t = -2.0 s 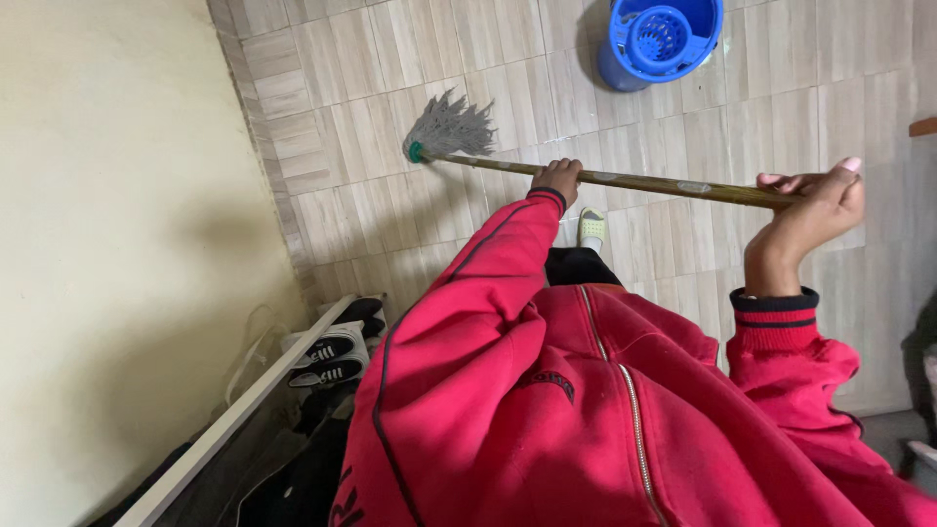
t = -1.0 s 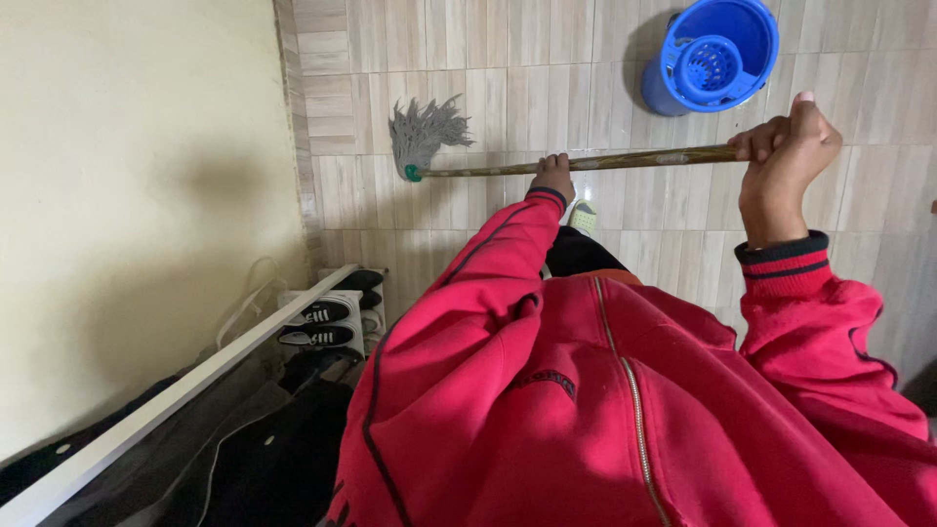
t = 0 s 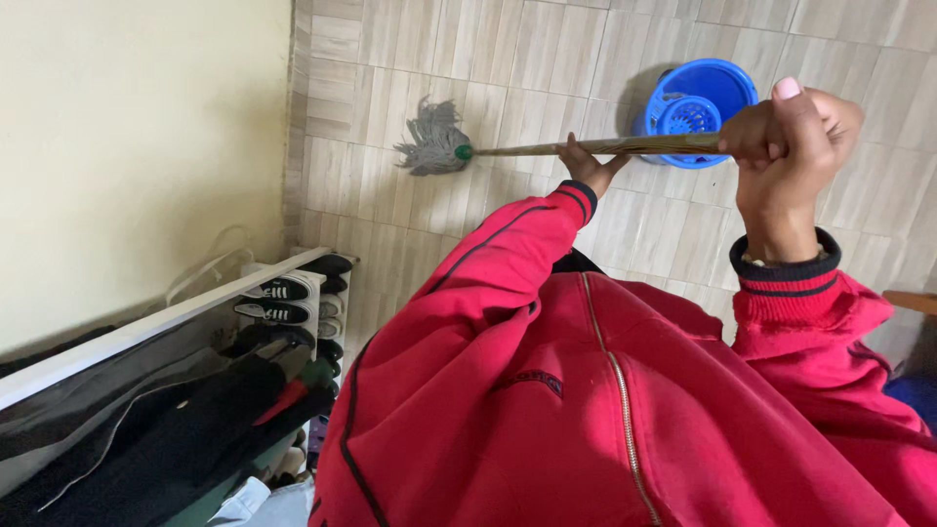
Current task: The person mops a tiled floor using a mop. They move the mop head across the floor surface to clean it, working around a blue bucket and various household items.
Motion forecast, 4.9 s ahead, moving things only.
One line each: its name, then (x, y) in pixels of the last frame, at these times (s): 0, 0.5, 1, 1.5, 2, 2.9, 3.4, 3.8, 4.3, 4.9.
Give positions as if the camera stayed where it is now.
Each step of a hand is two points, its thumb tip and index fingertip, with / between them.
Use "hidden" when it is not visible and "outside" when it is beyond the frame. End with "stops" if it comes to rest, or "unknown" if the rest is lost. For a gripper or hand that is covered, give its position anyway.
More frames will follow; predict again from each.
string mop with wooden handle: (600, 146) (638, 127) (684, 134) (672, 195) (615, 225) (518, 197) (525, 192) (565, 203) (624, 213) (677, 234)
left hand: (630, 154)/(566, 132) (661, 123)/(602, 103) (702, 151)/(675, 114) (668, 206)/(667, 188) (606, 227)/(610, 212) (520, 201)/(514, 180) (531, 200)/(518, 178) (571, 206)/(555, 188) (626, 206)/(603, 185) (679, 224)/(662, 194)
right hand: (792, 88)/(788, 164) (814, 122)/(792, 191) (885, 137)/(826, 208) (905, 286)/(854, 275) (822, 331)/(767, 322) (644, 222)/(625, 252) (676, 180)/(651, 215) (788, 189)/(722, 214) (925, 246)/(832, 278) outside/(857, 358)

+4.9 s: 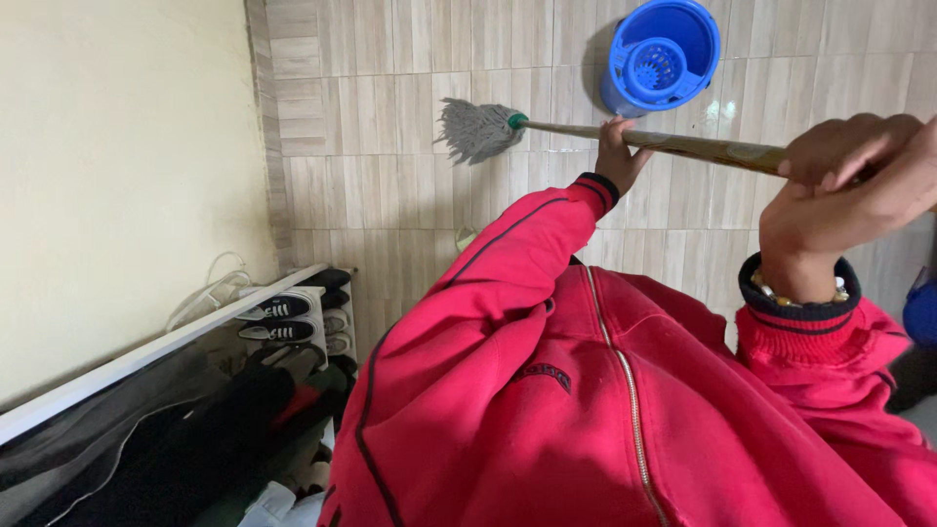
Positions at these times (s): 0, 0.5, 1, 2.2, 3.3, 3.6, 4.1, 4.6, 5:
string mop with wooden handle: (647, 141) (644, 180) (614, 230) (489, 209) (575, 181) (613, 172) (682, 180) (699, 221) (675, 255)
left hand: (654, 146)/(630, 119) (646, 191)/(638, 171) (605, 237)/(604, 221) (489, 213)/(484, 199) (585, 188)/(555, 173) (612, 176)/(585, 158) (666, 176)/(644, 154) (694, 225)/(674, 203) (675, 262)/(658, 247)
right hand: outside/(843, 188) (874, 199)/(827, 219) (836, 278)/(804, 278) (621, 186)/(599, 212) (842, 85)/(774, 132) outside/(833, 155) outside/(907, 233) outside/(921, 273) (930, 285)/(878, 297)

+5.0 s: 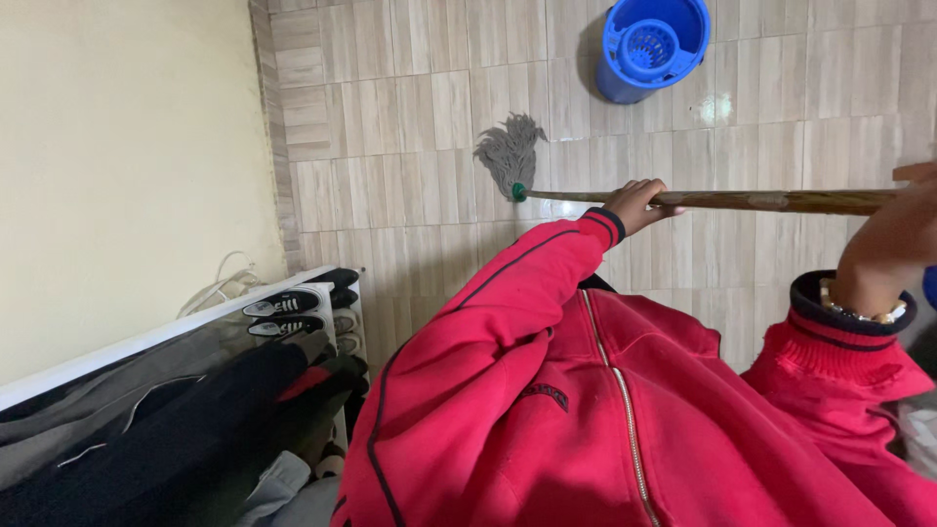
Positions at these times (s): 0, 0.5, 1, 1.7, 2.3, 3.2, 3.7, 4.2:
string mop with wooden handle: (679, 199) (621, 224) (560, 226) (581, 200) (657, 191) (729, 198) (715, 238) (671, 261)
left hand: (679, 211)/(662, 201) (616, 233)/(609, 220) (557, 234)/(549, 221) (589, 217)/(564, 200) (669, 207)/(623, 174) (717, 203)/(709, 189) (707, 244)/(698, 230) (660, 272)/(654, 259)
right hand: outside/(887, 204) (882, 209)/(832, 225) (754, 185)/(713, 209) (816, 70)/(768, 123) outside/(920, 141) outside outside unknown

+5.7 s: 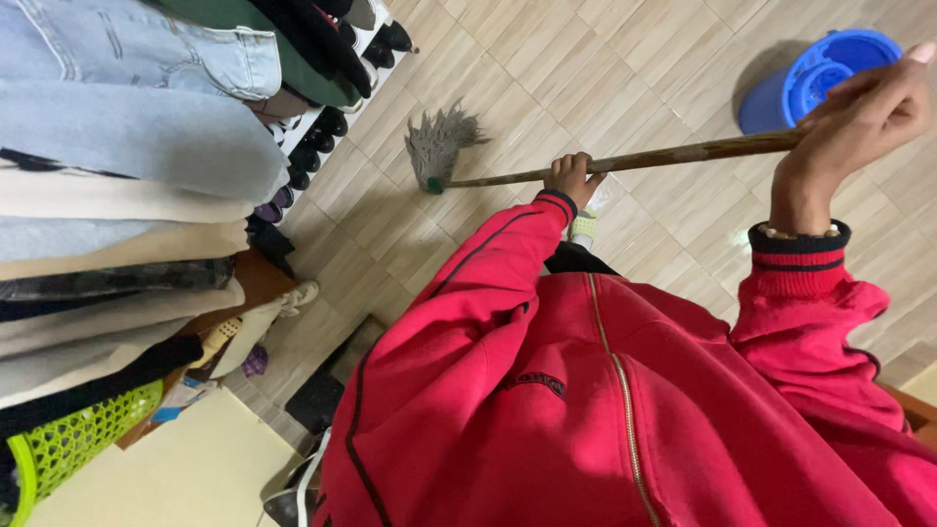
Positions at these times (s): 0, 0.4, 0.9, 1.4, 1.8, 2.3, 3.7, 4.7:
string mop with wooden handle: (609, 164) (637, 141) (696, 108) (746, 96) (758, 129) (708, 164) (533, 220) (595, 168)
left hand: (604, 175)/(589, 162) (643, 150)/(615, 136) (692, 117)/(648, 93) (738, 107)/(713, 86) (753, 141)/(733, 132) (693, 175)/(688, 162) (538, 224)/(522, 205) (597, 155)/(574, 160)
right hand: (926, 64)/(844, 113) outside/(911, 57) outside outside outside outside (745, 114)/(699, 150) (728, 68)/(755, 101)

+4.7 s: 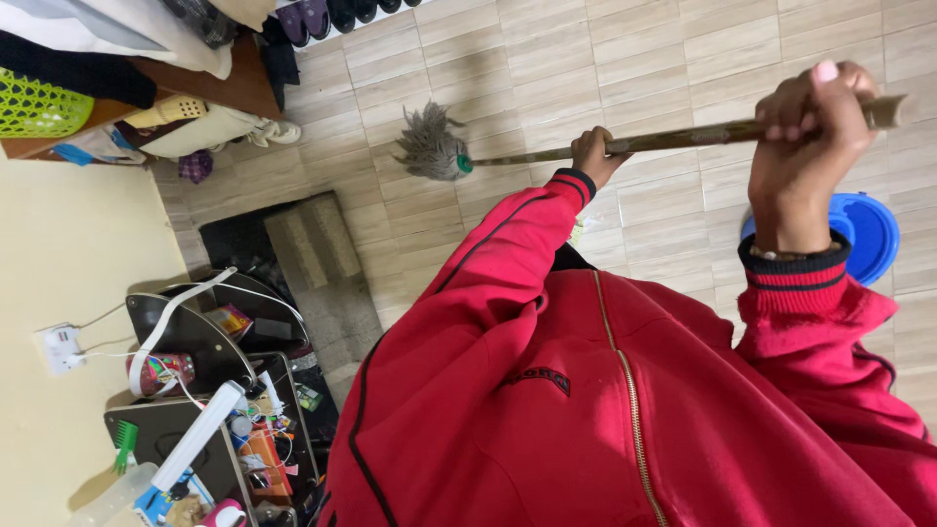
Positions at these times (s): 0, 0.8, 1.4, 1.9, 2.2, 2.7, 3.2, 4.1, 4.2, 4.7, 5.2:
string mop with wooden handle: (632, 143) (740, 144) (760, 173) (712, 192) (663, 187) (589, 177) (526, 159) (586, 143) (594, 138) (635, 111) (683, 102)
left hand: (633, 150)/(611, 141) (716, 147)/(708, 134) (741, 185)/(733, 170) (702, 201)/(694, 191) (648, 195)/(645, 183) (573, 182)/(575, 169) (522, 170)/(517, 155) (602, 176)/(560, 136) (613, 175)/(566, 133) (662, 155)/(604, 107) (704, 149)/(648, 94)
right hand: (829, 73)/(825, 125) outside outside outside/(912, 245) (883, 207)/(846, 213) (727, 189)/(701, 191) (629, 154)/(606, 160) (741, 74)/(741, 93) (752, 73)/(755, 92) (807, 60)/(808, 97) (848, 74)/(848, 135)

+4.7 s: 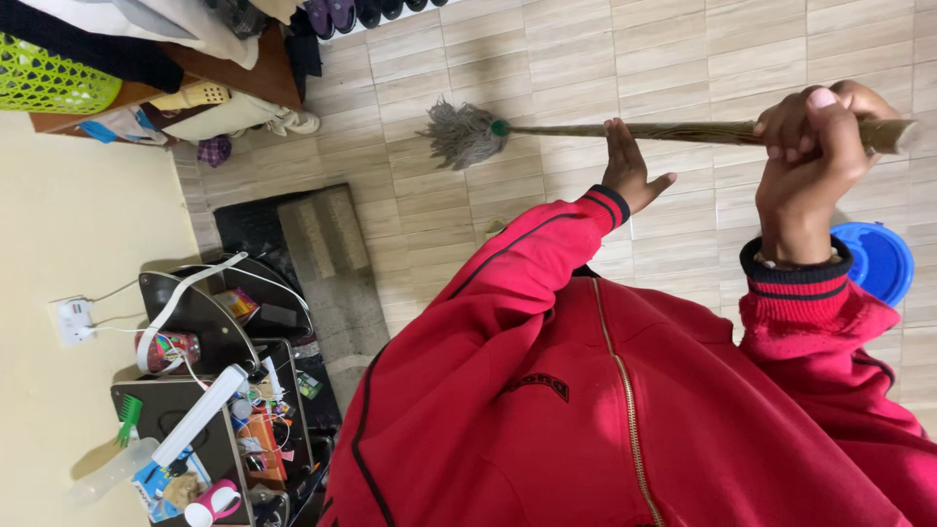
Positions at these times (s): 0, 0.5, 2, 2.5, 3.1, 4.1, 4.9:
string mop with wooden handle: (650, 132) (698, 126) (692, 228) (626, 206) (562, 169) (599, 163) (694, 132)
left hand: (675, 175)/(619, 123) (717, 172)/(665, 113) (681, 234)/(684, 221) (618, 210)/(623, 197) (561, 176)/(559, 159) (603, 190)/(567, 147) (716, 160)/(643, 113)
right hand: (824, 99)/(822, 135) (863, 116)/(859, 176) (902, 313)/(854, 311) (761, 255)/(728, 255) (658, 184)/(636, 193) (736, 127)/(732, 175) (857, 121)/(852, 187)

